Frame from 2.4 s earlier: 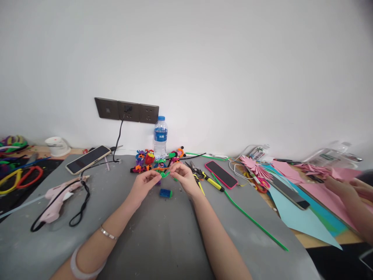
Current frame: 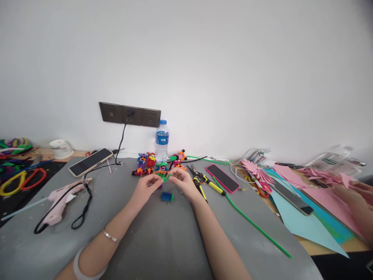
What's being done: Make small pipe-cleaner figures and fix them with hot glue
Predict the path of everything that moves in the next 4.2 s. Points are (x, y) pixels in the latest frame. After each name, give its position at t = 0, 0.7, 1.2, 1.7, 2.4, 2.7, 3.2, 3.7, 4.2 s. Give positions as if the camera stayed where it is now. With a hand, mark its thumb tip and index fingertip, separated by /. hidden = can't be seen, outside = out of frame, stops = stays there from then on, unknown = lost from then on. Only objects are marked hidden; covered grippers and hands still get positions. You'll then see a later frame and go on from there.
pink hot glue gun: (62, 200) (62, 200) (62, 200) (65, 195) (105, 164) (159, 164) (179, 177) (188, 178) (188, 178)
left hand: (164, 180)/(162, 183) (162, 178)/(160, 180) (162, 177)/(161, 179) (158, 173)/(157, 176) unknown
right hand: (169, 178)/(169, 176) (175, 170)/(174, 164) (65, 231)/(55, 210) (43, 226)/(49, 227) (105, 179)/(109, 166) (149, 180)/(152, 176) (169, 187)/(168, 179) (172, 185)/(176, 184) (172, 185)/(176, 184)

